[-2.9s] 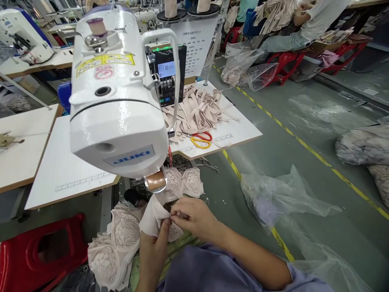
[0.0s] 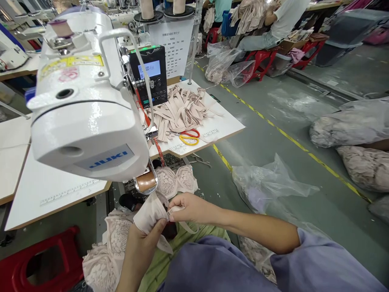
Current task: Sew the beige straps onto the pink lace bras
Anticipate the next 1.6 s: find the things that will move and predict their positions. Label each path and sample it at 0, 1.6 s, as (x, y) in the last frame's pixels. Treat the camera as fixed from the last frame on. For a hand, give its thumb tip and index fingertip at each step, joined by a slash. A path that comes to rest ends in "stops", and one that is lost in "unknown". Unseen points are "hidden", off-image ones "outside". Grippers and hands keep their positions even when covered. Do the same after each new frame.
pink lace bra: (151, 217) (127, 202)
beige strap: (179, 214) (159, 189)
left hand: (167, 218)/(166, 204) (149, 209)/(145, 192)
right hand: (169, 219)/(169, 218) (150, 181)/(154, 182)

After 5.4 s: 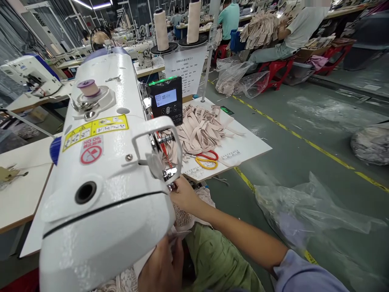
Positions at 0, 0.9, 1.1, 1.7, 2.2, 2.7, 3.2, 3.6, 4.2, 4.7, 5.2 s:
pink lace bra: (180, 224) outside (183, 260) (179, 268) (177, 265) (169, 273) (170, 277) (167, 271) (162, 269) (166, 272) (174, 268)
red and yellow scissors: (203, 159) (203, 159) (203, 159) (203, 159) (202, 160) (231, 246) (200, 269) (208, 276) (189, 278) (204, 273) (204, 177)
beige strap: hidden (201, 233) (182, 248) (175, 258) (163, 254) (157, 264) (160, 266) (158, 267) (152, 268) (157, 266) hidden
left hand: (172, 238)/(161, 213) outside/(205, 270) (186, 260)/(189, 279) (175, 263)/(183, 280) (163, 260)/(165, 277) (156, 264)/(166, 259) (160, 264)/(166, 283) (151, 265)/(163, 274) (152, 265)/(158, 283) (158, 263)/(161, 285) (160, 261)/(171, 267)
right hand: (161, 189)/(158, 180) (202, 288)/(214, 287) (193, 260)/(198, 267) (180, 264)/(175, 255) (204, 166)/(199, 160) (231, 252)/(217, 232) (204, 284)/(191, 265) outside/(201, 270) (193, 290)/(182, 264) (207, 284)/(195, 265) (203, 199)/(200, 186)

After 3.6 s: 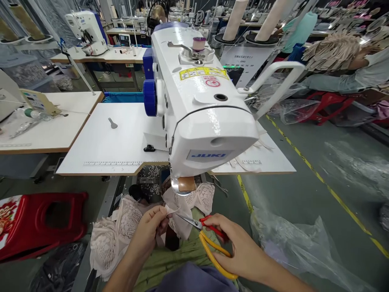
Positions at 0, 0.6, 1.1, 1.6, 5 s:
pink lace bra: (176, 216) (172, 213) (176, 216) (183, 215) (210, 190)
red and yellow scissors: (205, 234) (190, 230) (203, 232) (227, 163) (229, 154)
left hand: (166, 206)/(171, 217) (166, 207)/(165, 222) (171, 207)/(168, 223) (174, 205)/(180, 215) (180, 203)/(181, 183)
right hand: (215, 250)/(203, 227) (192, 236)/(185, 219) (203, 238)/(196, 224) (222, 179)/(221, 169) (189, 160)/(187, 158)

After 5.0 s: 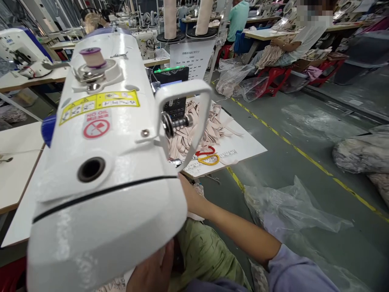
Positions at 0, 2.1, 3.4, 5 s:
pink lace bra: (190, 215) (158, 238) (166, 255) (196, 199)
beige strap: hidden (176, 206) (146, 271) hidden
left hand: (163, 242)/(158, 217) (198, 271)/(178, 237) outside (150, 229)/(147, 219)
right hand: (159, 186)/(157, 184) (187, 225)/(184, 228) outside (232, 190)/(235, 192)

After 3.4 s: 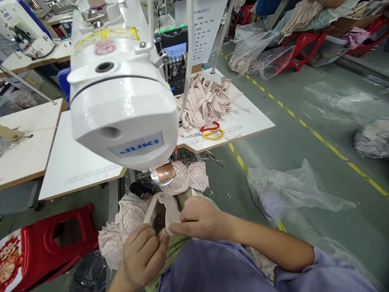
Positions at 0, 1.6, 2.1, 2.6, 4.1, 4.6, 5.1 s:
pink lace bra: (168, 214) (198, 176) (186, 179) (188, 179) (191, 178) stops
pink lace bra: (120, 230) (120, 230) (120, 230) (120, 230) (154, 257) (198, 200) (194, 199)
left hand: (163, 234)/(168, 241) (155, 193)/(152, 186) (165, 190)/(170, 188) (152, 187)/(155, 183) (150, 249)/(155, 261) (179, 185)/(179, 186) (185, 190)/(184, 182)
right hand: (178, 227)/(170, 227) (231, 161)/(235, 164) (176, 181)/(178, 173) (185, 186)/(187, 178) (166, 278)/(172, 255) (200, 143)/(199, 142) (192, 104)/(193, 107)

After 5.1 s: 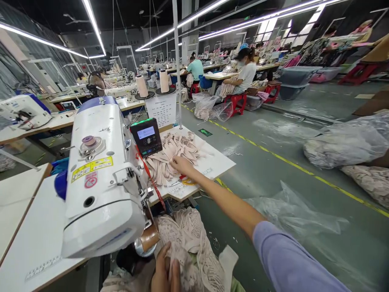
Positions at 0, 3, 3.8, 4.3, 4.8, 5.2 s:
pink lace bra: (188, 266) (174, 258) (164, 264) (166, 261) (168, 260) (170, 259)
beige strap: (173, 161) hidden (144, 237) (146, 232) hidden hidden
left hand: (175, 258)/(174, 244) (151, 248)/(154, 240) (146, 257)/(148, 252) (145, 253)/(145, 243) (144, 253)/(147, 241) (144, 251)/(144, 239)
right hand: (170, 161)/(172, 162) (148, 214)/(146, 213) (145, 213)/(145, 209) (148, 211)/(147, 208) (149, 212)/(149, 214) (149, 210)/(145, 209)

